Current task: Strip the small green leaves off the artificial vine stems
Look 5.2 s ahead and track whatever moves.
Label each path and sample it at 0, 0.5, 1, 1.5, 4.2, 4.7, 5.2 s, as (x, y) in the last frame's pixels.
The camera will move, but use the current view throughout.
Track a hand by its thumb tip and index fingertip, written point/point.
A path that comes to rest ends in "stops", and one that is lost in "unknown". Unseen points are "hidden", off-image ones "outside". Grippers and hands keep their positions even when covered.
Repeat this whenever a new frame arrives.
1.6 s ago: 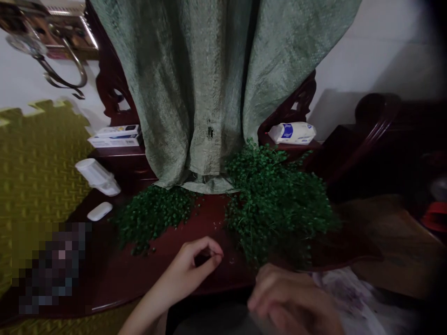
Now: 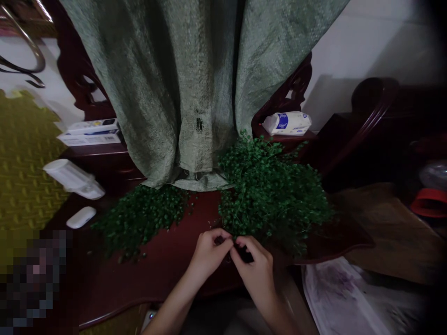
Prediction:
left hand: (229, 240)/(234, 243) (231, 242)/(233, 247) (229, 240)/(229, 245) (226, 238)/(221, 242) (121, 265)/(124, 260) (221, 247)/(223, 233) (221, 241)/(219, 241)
right hand: (237, 247)/(234, 246) (240, 247)/(236, 249) (236, 245)/(233, 248) (231, 239)/(231, 243) unknown

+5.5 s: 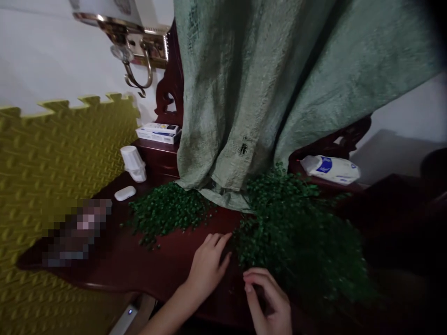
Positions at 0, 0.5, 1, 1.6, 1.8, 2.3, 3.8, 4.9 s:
small green artificial sprig: hidden (234, 244) (232, 229) (233, 231) (234, 232) (235, 223) (231, 234) (202, 200)
left hand: (224, 252)/(231, 235) (228, 245)/(231, 242) (229, 230)/(231, 232) (230, 231)/(236, 231) (233, 230)/(235, 231) (235, 223)/(235, 225) (229, 233)/(224, 240) (200, 204)/(204, 202)
right hand: (249, 282)/(244, 284) (246, 248)/(236, 246) (240, 231)/(233, 228) (239, 232)/(232, 230) (239, 231)/(233, 231) (240, 223)/(236, 224) (236, 235)/(231, 237) (244, 220)/(239, 221)

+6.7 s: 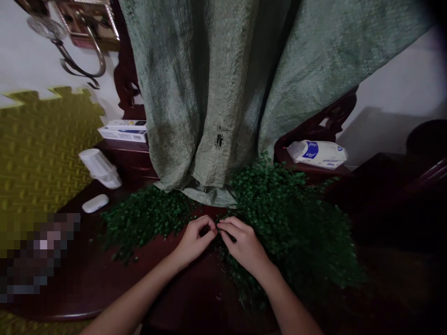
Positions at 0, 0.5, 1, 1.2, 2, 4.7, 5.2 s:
right hand: (223, 231)/(212, 228) (219, 238)/(214, 238) (215, 239)/(213, 242) (215, 238)/(213, 242) (219, 231)/(214, 241) unknown

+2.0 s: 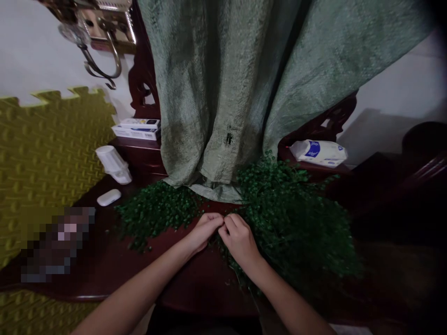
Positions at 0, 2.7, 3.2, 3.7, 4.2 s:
small green artificial sprig: (222, 224) (221, 224) (219, 223) (190, 196) hidden
left hand: (224, 223)/(222, 228) (219, 218)/(221, 222) (217, 218)/(219, 221) (187, 199)/(191, 195) (207, 212)/(210, 211)

